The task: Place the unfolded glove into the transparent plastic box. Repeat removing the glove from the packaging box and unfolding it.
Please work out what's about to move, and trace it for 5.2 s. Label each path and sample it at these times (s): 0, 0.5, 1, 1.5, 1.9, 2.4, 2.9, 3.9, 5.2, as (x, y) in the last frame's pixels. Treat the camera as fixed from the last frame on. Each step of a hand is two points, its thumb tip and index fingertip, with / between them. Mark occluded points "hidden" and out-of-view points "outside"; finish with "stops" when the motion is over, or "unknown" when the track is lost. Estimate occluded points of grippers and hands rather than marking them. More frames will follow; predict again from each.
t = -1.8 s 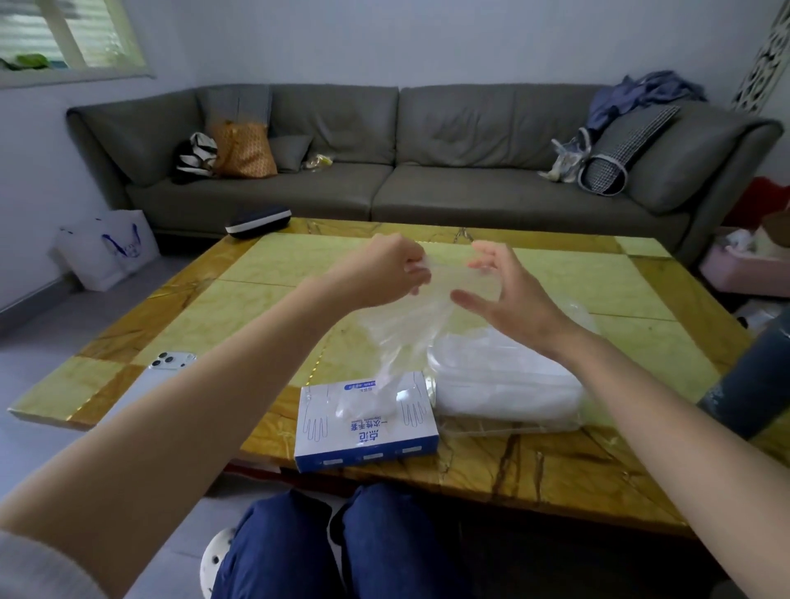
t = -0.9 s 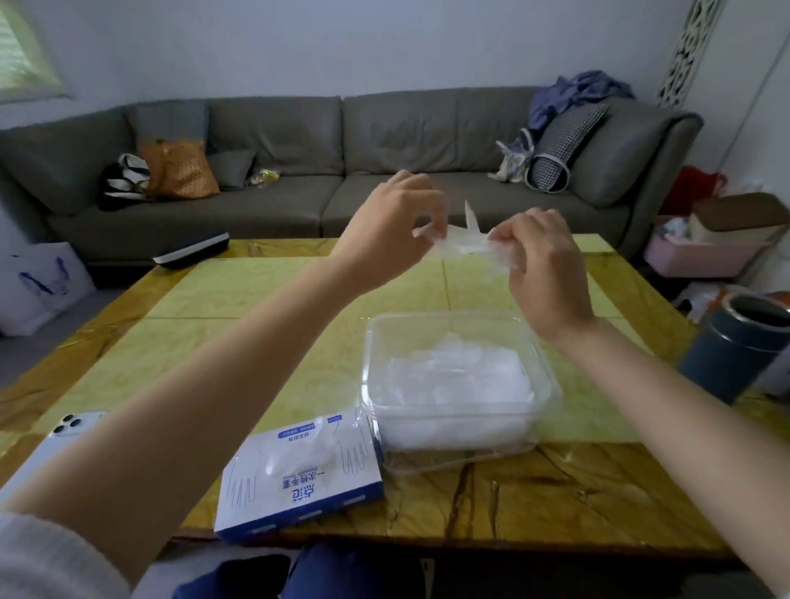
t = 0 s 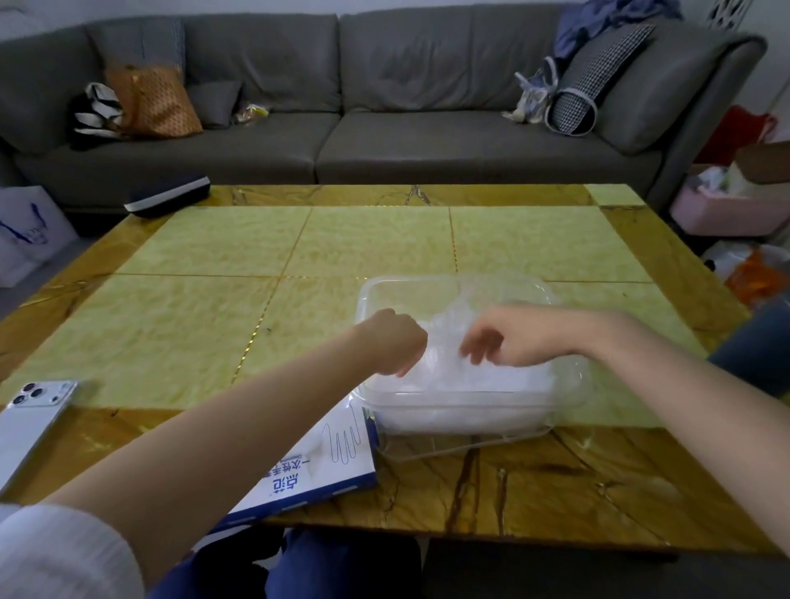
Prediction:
clear disposable plastic glove: hidden hidden hidden hidden (224, 475) (222, 474) (209, 490) (205, 361) (310, 374)
left hand: (396, 341)/(403, 359) (413, 385)/(420, 342) (424, 355)/(420, 324) (250, 408)/(266, 391) (262, 462)/(268, 418) (279, 469)/(261, 414) (279, 469)/(260, 412) (268, 455)/(258, 415) (318, 301)/(320, 295)
right hand: (498, 344)/(459, 354) (486, 385)/(469, 353) (475, 353)/(466, 336) (299, 422)/(277, 403) (273, 441)/(279, 426) (295, 411)/(298, 424) (263, 442)/(255, 423) (304, 272)/(316, 290) (381, 327)/(381, 319)

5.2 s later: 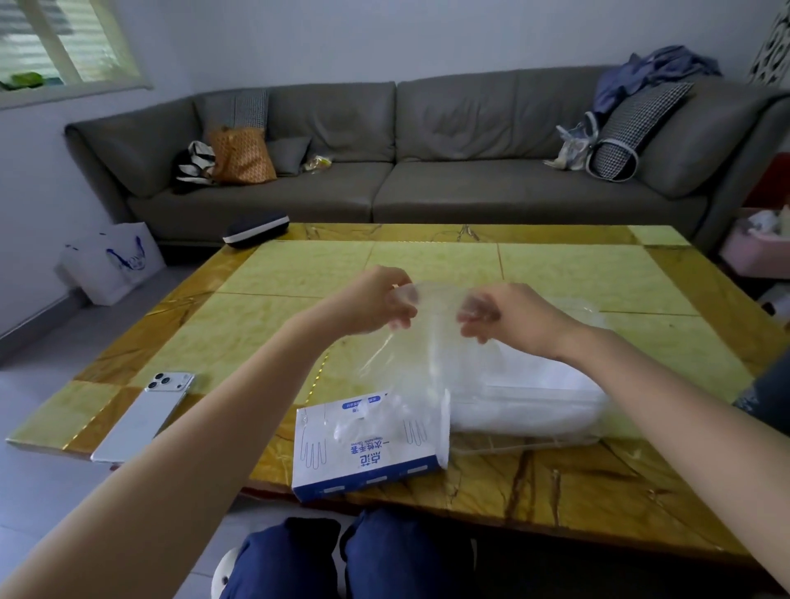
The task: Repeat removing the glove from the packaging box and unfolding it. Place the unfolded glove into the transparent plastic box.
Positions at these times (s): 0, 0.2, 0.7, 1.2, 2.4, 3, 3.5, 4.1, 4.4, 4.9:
clear disposable plastic glove: (426, 346) (481, 301) (510, 303) (509, 338) (533, 358) hidden hidden hidden hidden hidden
clear disposable plastic glove: hidden hidden hidden hidden hidden (365, 421) (375, 367) (422, 335) (395, 333) (417, 349)
left hand: (412, 306)/(414, 302) (434, 262)/(442, 264) (459, 319)/(469, 324) (471, 342)/(471, 349) (407, 329)/(412, 310) (369, 456)/(362, 407) (370, 459)/(356, 407) (439, 384)/(407, 314) (476, 382)/(436, 293) (403, 335)/(418, 329)
right hand: (459, 328)/(459, 323) (509, 263)/(524, 271) (546, 332)/(533, 335) (506, 352)/(503, 352) (440, 353)/(419, 344) (368, 415)/(375, 406) (385, 317)/(394, 321) (430, 280)/(438, 253) (441, 291)/(450, 263) (467, 303)/(440, 299)

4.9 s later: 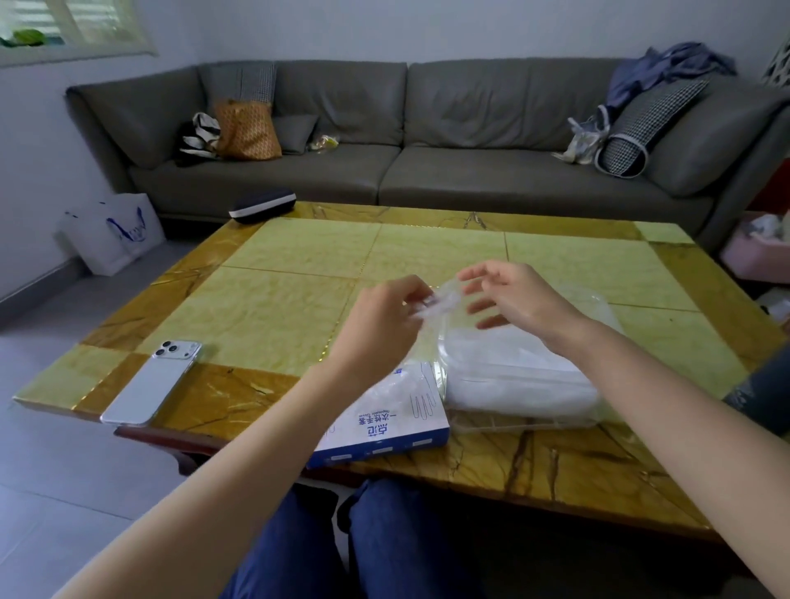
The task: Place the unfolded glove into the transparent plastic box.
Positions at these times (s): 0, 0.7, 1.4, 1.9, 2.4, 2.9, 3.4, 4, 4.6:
clear disposable plastic glove: (432, 324) (429, 318) (526, 263) (547, 278) (515, 328) (518, 339) (514, 347) (521, 337) hidden
left hand: (419, 309)/(433, 304) (448, 293)/(449, 286) (533, 223)/(536, 232) (502, 283)/(509, 288) (473, 326)/(489, 345) (485, 333)/(490, 332) (460, 367)/(492, 342) (425, 310)/(443, 288) (369, 412)/(365, 384)
right hand: (482, 282)/(455, 277) (435, 316)/(450, 267) (571, 251)/(566, 233) (563, 303)/(549, 307) (505, 333)/(494, 321) (532, 352)/(522, 349) (549, 378)/(524, 364) (474, 333)/(459, 312) (394, 404)/(386, 384)

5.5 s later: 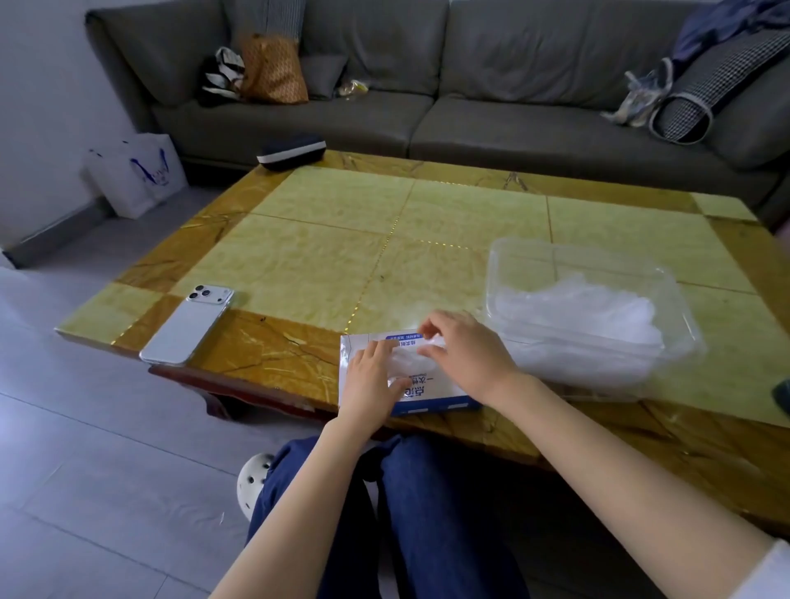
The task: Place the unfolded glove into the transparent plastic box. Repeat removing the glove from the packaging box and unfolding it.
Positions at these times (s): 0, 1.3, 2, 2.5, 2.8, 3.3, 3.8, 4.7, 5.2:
clear disposable plastic glove: (413, 354) (432, 333) (449, 296) (471, 333) (472, 313) (441, 317) (456, 317) (614, 191) (583, 280)
left hand: (409, 373)/(396, 339) (410, 372)/(396, 335) (409, 375)/(399, 334) (487, 290)/(470, 293) (459, 276)/(463, 282) (440, 285)/(453, 284) (453, 237)/(439, 217) (555, 169)/(553, 162) (519, 267)/(527, 272)
right hand: (419, 341)/(422, 333) (446, 271)/(451, 288) (458, 259)/(467, 273) (460, 302)/(495, 312) (488, 265)/(455, 288) (456, 262)/(433, 279) (471, 254)/(475, 260) (693, 170)/(679, 167) (609, 314)/(585, 298)

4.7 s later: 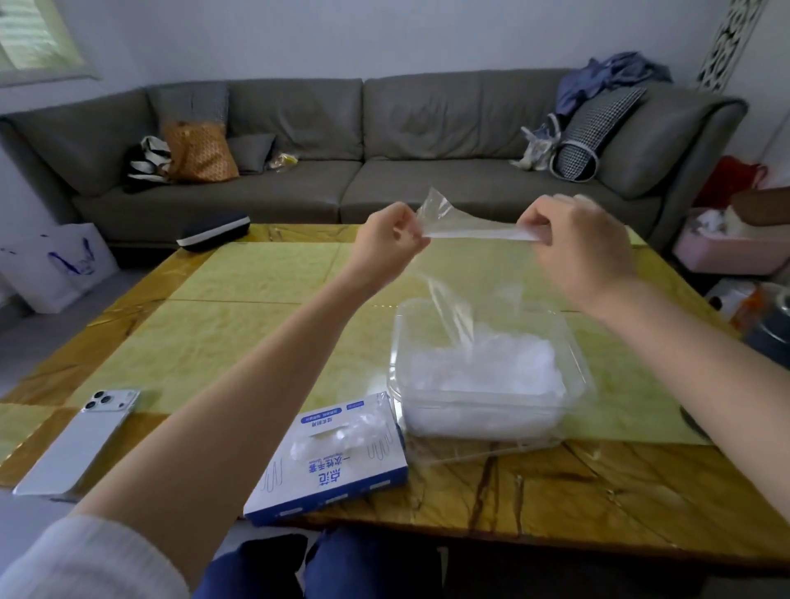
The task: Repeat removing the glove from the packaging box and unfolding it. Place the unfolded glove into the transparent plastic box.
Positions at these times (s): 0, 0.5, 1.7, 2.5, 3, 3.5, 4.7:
clear disposable plastic glove: (469, 259) (475, 337) (475, 369) (478, 371) hidden hidden hidden
clear disposable plastic glove: hidden hidden hidden hidden (329, 432) (343, 336) (347, 359)
left hand: (426, 240)/(416, 237) (422, 329)/(428, 334) (421, 389)/(451, 362) (319, 422)/(321, 407) (332, 471)/(321, 419) (332, 472)/(322, 420) (326, 381)/(320, 387)
right hand: (539, 229)/(527, 228) (508, 365)/(486, 351) (514, 396)/(483, 364) (349, 436)/(335, 415) (332, 401)/(342, 410) (380, 302)/(386, 320) (368, 345)/(394, 365)

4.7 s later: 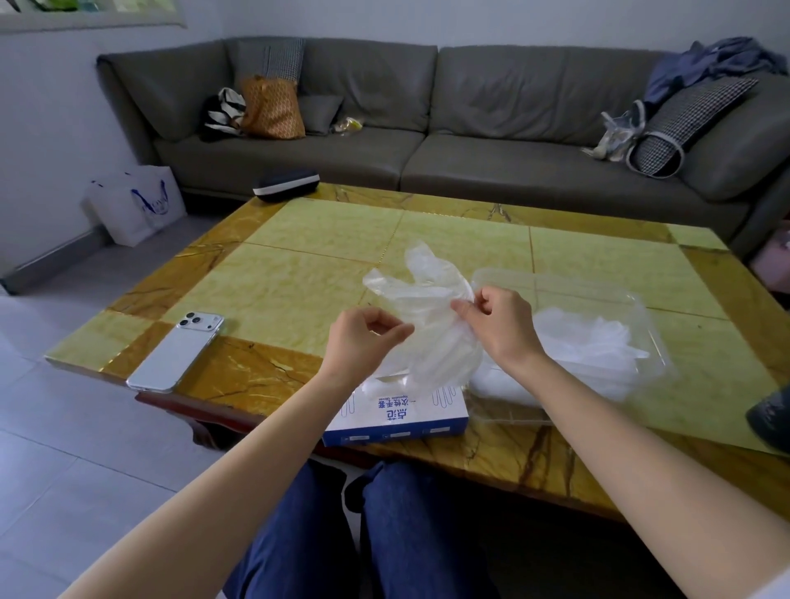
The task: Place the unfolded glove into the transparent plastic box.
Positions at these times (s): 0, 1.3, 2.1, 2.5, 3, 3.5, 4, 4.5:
clear disposable plastic glove: (432, 309) (453, 304) (462, 321) (462, 297) (455, 301) (478, 281) (529, 277) (591, 237)
crumpled clear plastic glove: hidden (381, 358) (397, 377) stops
left hand: (413, 325)/(406, 329) (383, 387)/(395, 388) (401, 417)/(401, 373) (453, 314)/(439, 329) (420, 278)/(428, 248) (477, 286)/(469, 257) (516, 264)/(507, 220) (550, 206)/(562, 202)
right hand: (453, 299)/(478, 320) (498, 292)/(497, 301) (496, 299)/(503, 318) (498, 284)/(496, 290) (497, 297)/(528, 267) (474, 266)/(487, 268) (531, 268)/(544, 253) (625, 244)/(616, 230)

